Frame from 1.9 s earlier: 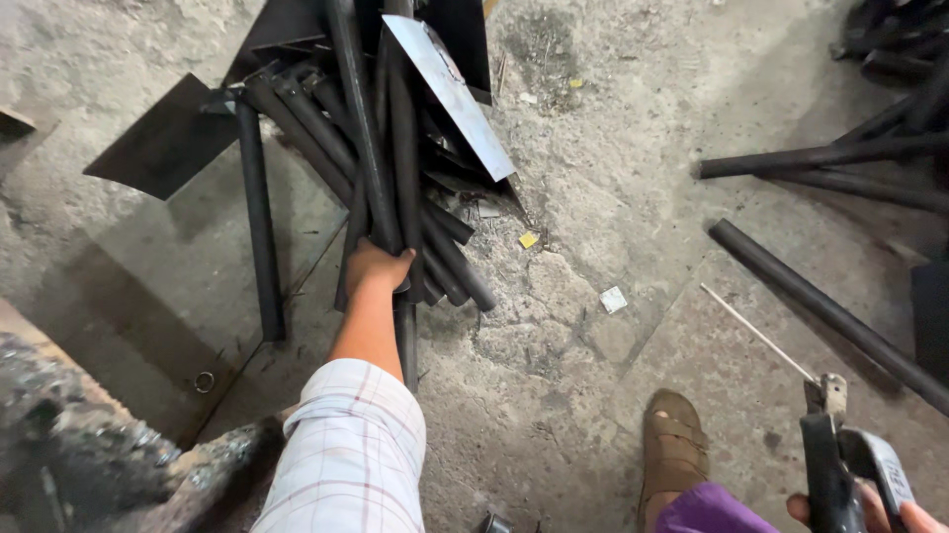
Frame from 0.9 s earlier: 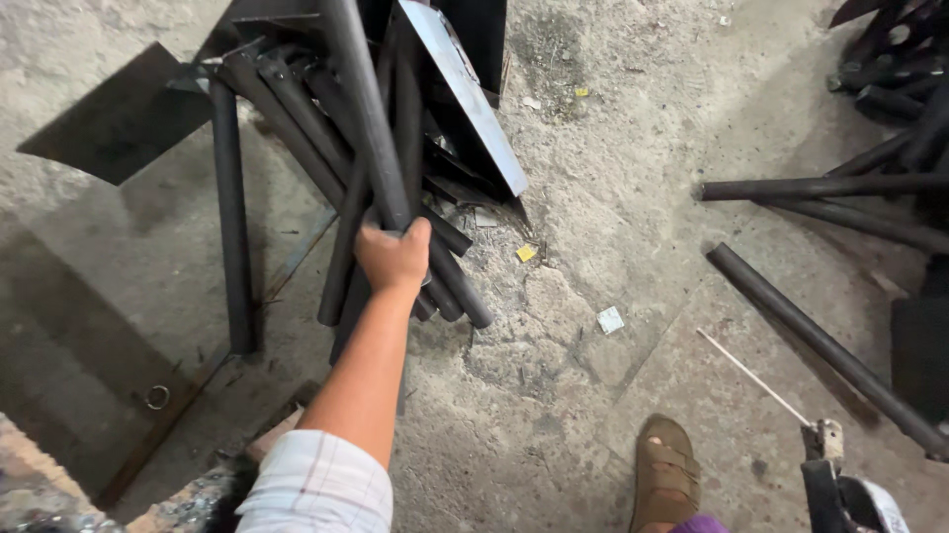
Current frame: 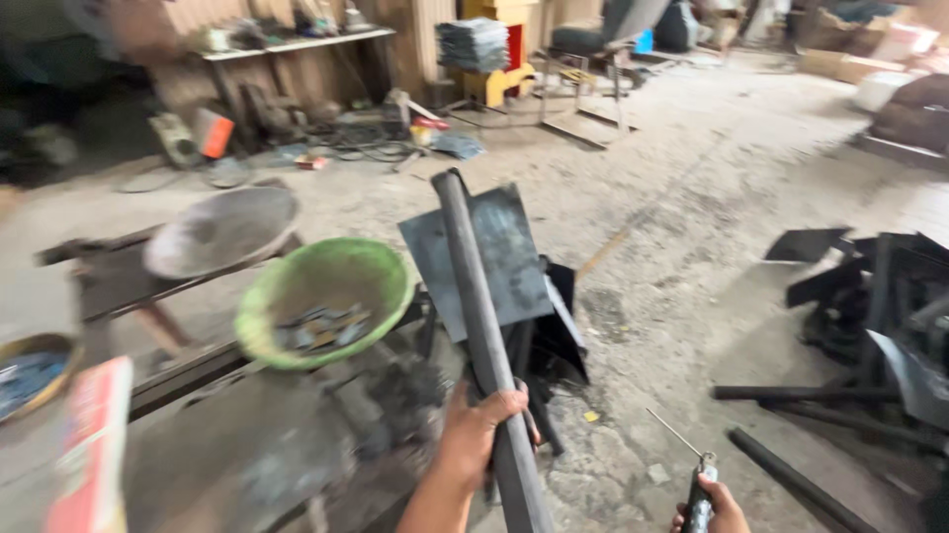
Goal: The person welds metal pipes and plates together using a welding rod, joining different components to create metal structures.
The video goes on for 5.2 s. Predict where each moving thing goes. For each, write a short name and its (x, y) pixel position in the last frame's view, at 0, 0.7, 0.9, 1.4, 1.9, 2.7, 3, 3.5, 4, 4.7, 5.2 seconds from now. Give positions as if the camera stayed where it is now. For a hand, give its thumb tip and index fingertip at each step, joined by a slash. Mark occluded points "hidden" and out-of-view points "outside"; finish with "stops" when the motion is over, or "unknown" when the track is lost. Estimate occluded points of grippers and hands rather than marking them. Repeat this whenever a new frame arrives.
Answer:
black metal pipe with attached plate (hoe): (477, 296) (246, 459) (199, 380) (173, 393) (267, 257) (218, 299) (212, 306) (225, 300) (232, 291) (241, 288) (253, 278)
welding electrode holder with rod: (701, 496) (540, 378) (491, 381) (442, 373) (348, 429) (200, 435) (196, 438) (190, 438) (191, 437) (203, 434) (204, 437)
left hand: (520, 392)/(512, 378) (201, 373)/(229, 371) (126, 288)/(187, 314) (74, 312)/(160, 332) (244, 425)/(241, 440) (218, 495)/(227, 497) (212, 500)/(218, 497) (231, 500)/(233, 486) (237, 497)/(234, 491) (235, 493)/(230, 505) (246, 486)/(240, 496)
right hand: (700, 466)/(685, 490) (527, 375)/(535, 364) (473, 382)/(484, 362) (442, 394)/(441, 338) (384, 469)/(352, 425) (243, 464)/(211, 435) (239, 471)/(205, 439) (226, 475)/(201, 438) (224, 475)/(200, 439) (231, 472)/(214, 432) (235, 475)/(215, 436)

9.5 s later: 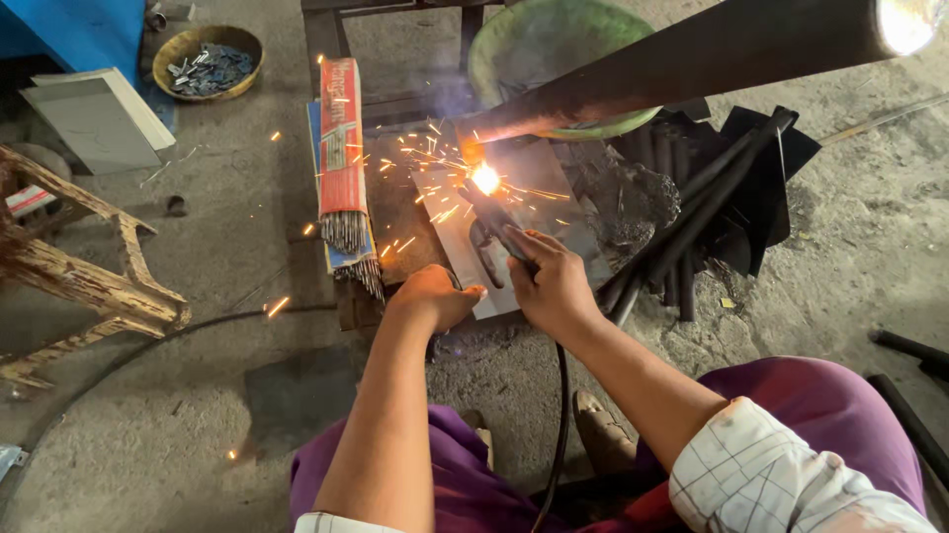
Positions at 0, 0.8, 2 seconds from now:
black metal pipe with attached plate (hoe): (560, 105) (553, 109) (500, 142)
welding electrode holder with rod: (498, 224) (598, 208) (553, 198)
left hand: (484, 291)/(453, 308) (472, 296)/(444, 312) (422, 291)/(399, 304)
right hand: (512, 259)/(506, 226) (608, 225)/(602, 197) (566, 221)/(556, 205)

